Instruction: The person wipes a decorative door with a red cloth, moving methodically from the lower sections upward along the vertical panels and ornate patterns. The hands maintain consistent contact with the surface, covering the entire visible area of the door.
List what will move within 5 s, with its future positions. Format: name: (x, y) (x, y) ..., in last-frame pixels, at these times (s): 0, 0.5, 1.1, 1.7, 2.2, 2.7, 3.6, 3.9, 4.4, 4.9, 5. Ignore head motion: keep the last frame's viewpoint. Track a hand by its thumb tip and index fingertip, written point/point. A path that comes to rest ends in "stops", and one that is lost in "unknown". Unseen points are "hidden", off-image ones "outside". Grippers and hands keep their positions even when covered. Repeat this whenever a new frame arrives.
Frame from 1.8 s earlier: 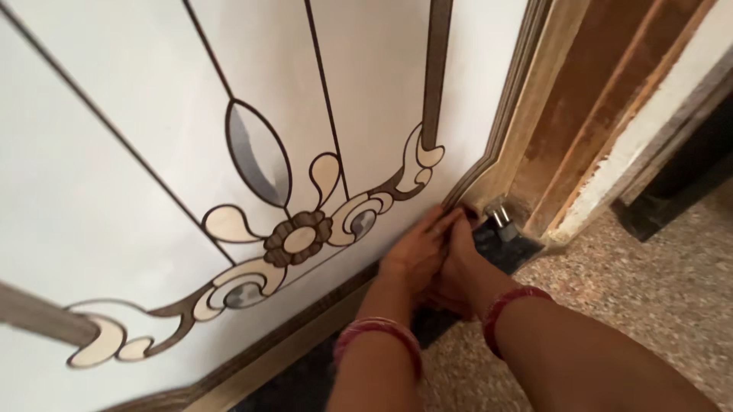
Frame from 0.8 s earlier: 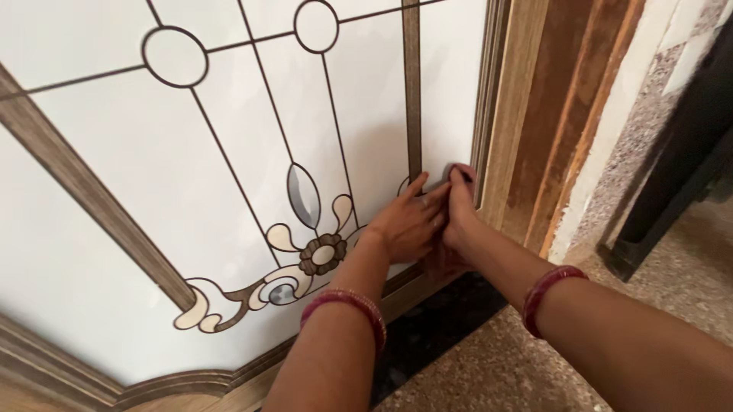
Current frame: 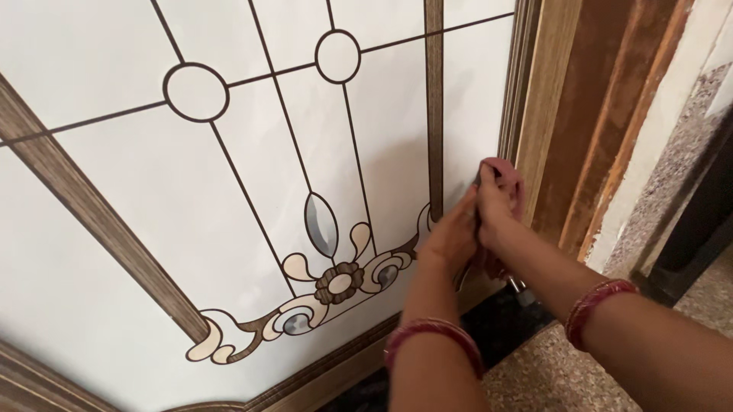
red cloth: (499, 212) (480, 182) (499, 175) (509, 163) (481, 142) (485, 150) (461, 140) (430, 148) (382, 109) (350, 143) (349, 148)
left hand: (462, 253)/(461, 230) (453, 264)/(464, 223) (444, 197)/(459, 170) (432, 168)/(452, 126) (423, 152)/(449, 92) (427, 152)/(456, 90) (435, 164)/(453, 118) (416, 124)/(406, 119) (373, 162)/(365, 80) (321, 198)/(306, 112) (311, 200)/(302, 115)
right hand: (489, 166)/(497, 170) (448, 179)/(488, 154) (479, 118)/(485, 125) (501, 100)/(489, 119) (463, 183)/(493, 101) (473, 155)/(502, 92) (447, 134)/(465, 82) (425, 137)/(425, 69) (406, 131)/(410, 51) (393, 170)/(378, 90) (388, 168)/(381, 82)

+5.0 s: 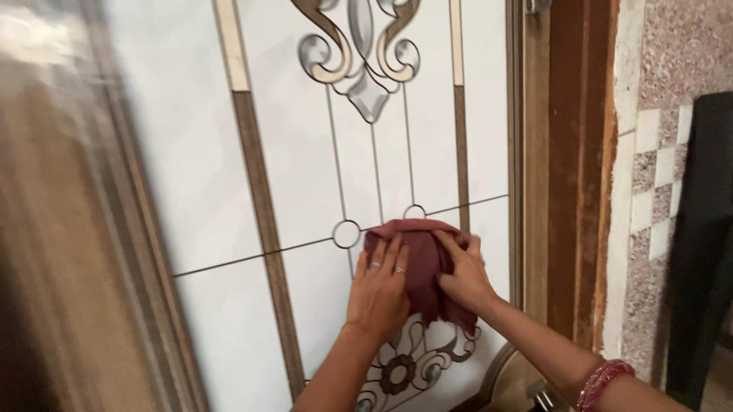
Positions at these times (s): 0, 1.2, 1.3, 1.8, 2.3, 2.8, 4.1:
red cloth: (421, 263) (339, 235) (331, 226) (296, 260) (251, 268) (192, 254) (156, 262)
left hand: (400, 292)/(400, 244) (293, 308)/(284, 252) (293, 298)/(279, 242) (279, 319)/(248, 261) (237, 327)/(190, 270) (174, 317)/(111, 274) (117, 330)/(86, 306)
right hand: (442, 277)/(437, 228) (324, 270)/(325, 229) (324, 247)/(325, 197) (285, 303)/(281, 264) (231, 325)/(229, 285) (159, 315)/(163, 250) (149, 307)/(93, 261)

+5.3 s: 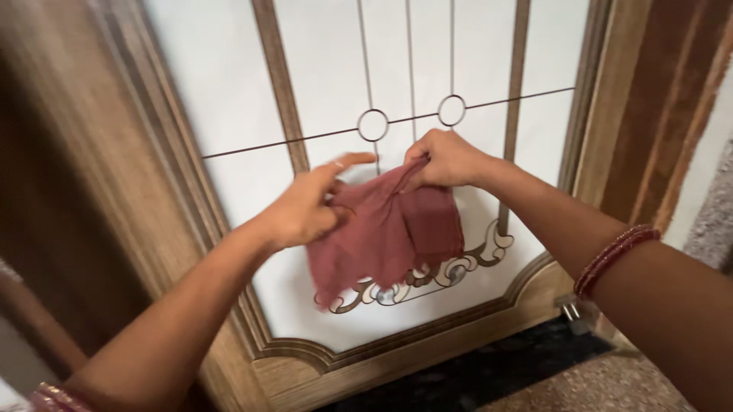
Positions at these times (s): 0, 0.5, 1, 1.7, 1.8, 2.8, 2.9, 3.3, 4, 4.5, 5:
red cloth: (384, 232) (457, 216) (409, 205) (318, 156) (309, 154) (261, 121) (251, 134) (273, 134) (220, 137) (204, 162) (201, 108)
left hand: (342, 216)/(371, 171) (415, 195)/(421, 161) (392, 187)/(400, 144) (283, 132)/(306, 91) (268, 133)/(292, 83) (229, 136)/(185, 70) (223, 146)/(171, 84) (196, 172)/(127, 114) (150, 157)/(63, 100) (144, 112)/(46, 41) (160, 98)/(66, 13)
right hand: (406, 192)/(410, 180) (446, 188)/(466, 172) (443, 181)/(424, 172) (272, 185)/(283, 107) (265, 184)/(275, 109) (211, 140)/(194, 75) (198, 156)/(175, 94) (241, 165)/(200, 103) (190, 163)/(119, 105) (147, 183)/(122, 143) (156, 128)/(119, 69)

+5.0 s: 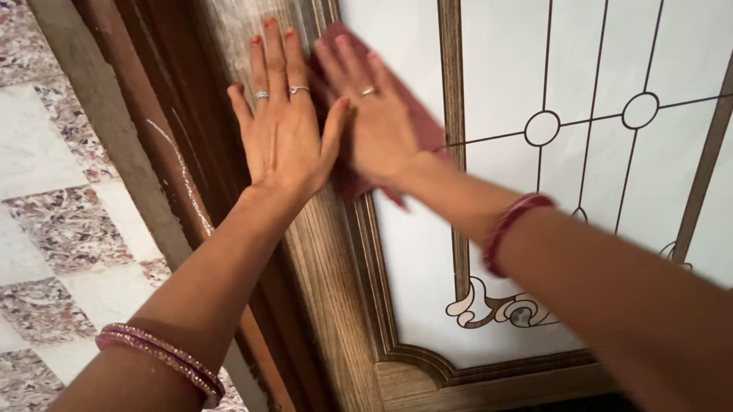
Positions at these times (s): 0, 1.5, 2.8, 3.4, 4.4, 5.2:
red cloth: (369, 114) (418, 128) (602, 142) outside (669, 170) (673, 163)
left hand: (344, 105)/(284, 30) (359, 154)/(313, 86) (593, 130)/(593, 64) (693, 149)/outside (582, 184)/(625, 133) (623, 203)/(642, 150)
right hand: (328, 133)/(305, 79) (382, 154)/(343, 96) (552, 141)/(554, 98) (674, 119)/outside (636, 152)/(704, 114) (628, 151)/(670, 112)

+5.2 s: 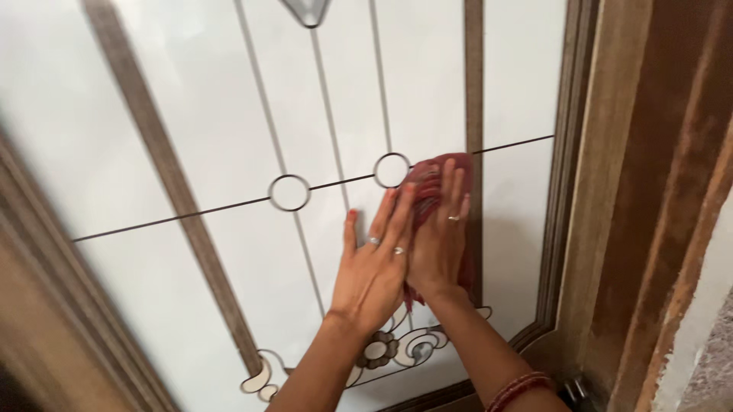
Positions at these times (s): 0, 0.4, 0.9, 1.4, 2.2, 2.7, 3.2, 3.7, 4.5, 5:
red cloth: (440, 220) (530, 209) (551, 236) (568, 258) (558, 292) (501, 322) (533, 312) (479, 335) (416, 282) (339, 343)
left hand: (393, 264)/(405, 208) (480, 242)/(504, 208) (532, 268)/(567, 248) (531, 259)/(572, 229) (532, 294)/(568, 271) (471, 326)/(512, 306) (482, 348)/(539, 289) (421, 341)/(466, 315) (341, 347)/(364, 287) (271, 407)/(300, 353)
right hand: (401, 207)/(433, 167) (491, 193)/(540, 168) unknown

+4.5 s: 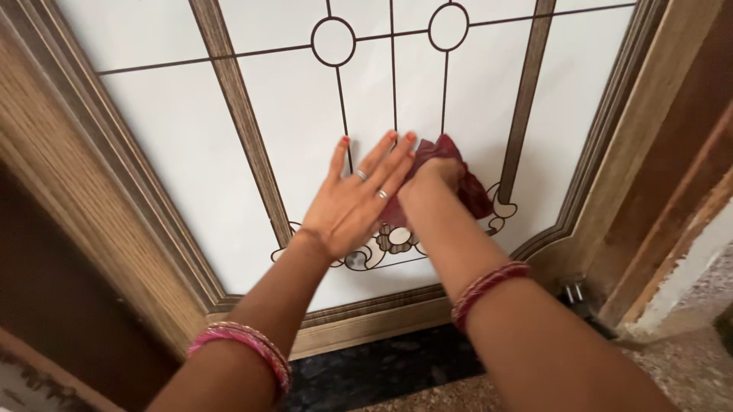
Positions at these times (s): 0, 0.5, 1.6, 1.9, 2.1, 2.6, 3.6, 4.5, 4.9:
red cloth: (441, 180) (360, 232) (336, 258) (378, 256) (411, 249) (352, 261) (398, 248) (332, 261) (325, 206)
left hand: (376, 216)/(405, 157) (308, 263)/(338, 215) (277, 274)/(312, 249) (339, 279)/(370, 247) (370, 267)/(399, 237) (284, 268)/(322, 254) (364, 279)/(393, 241) (271, 291)/(302, 254) (268, 253)/(278, 200)
right hand: (414, 153)/(436, 164) (338, 215)/(353, 226) (305, 241)/(323, 251) (353, 238)/(370, 250) (390, 224)/(408, 237) (334, 242)/(360, 256) (379, 224)/(400, 239) (313, 234)/(343, 252) (301, 181)/(369, 179)

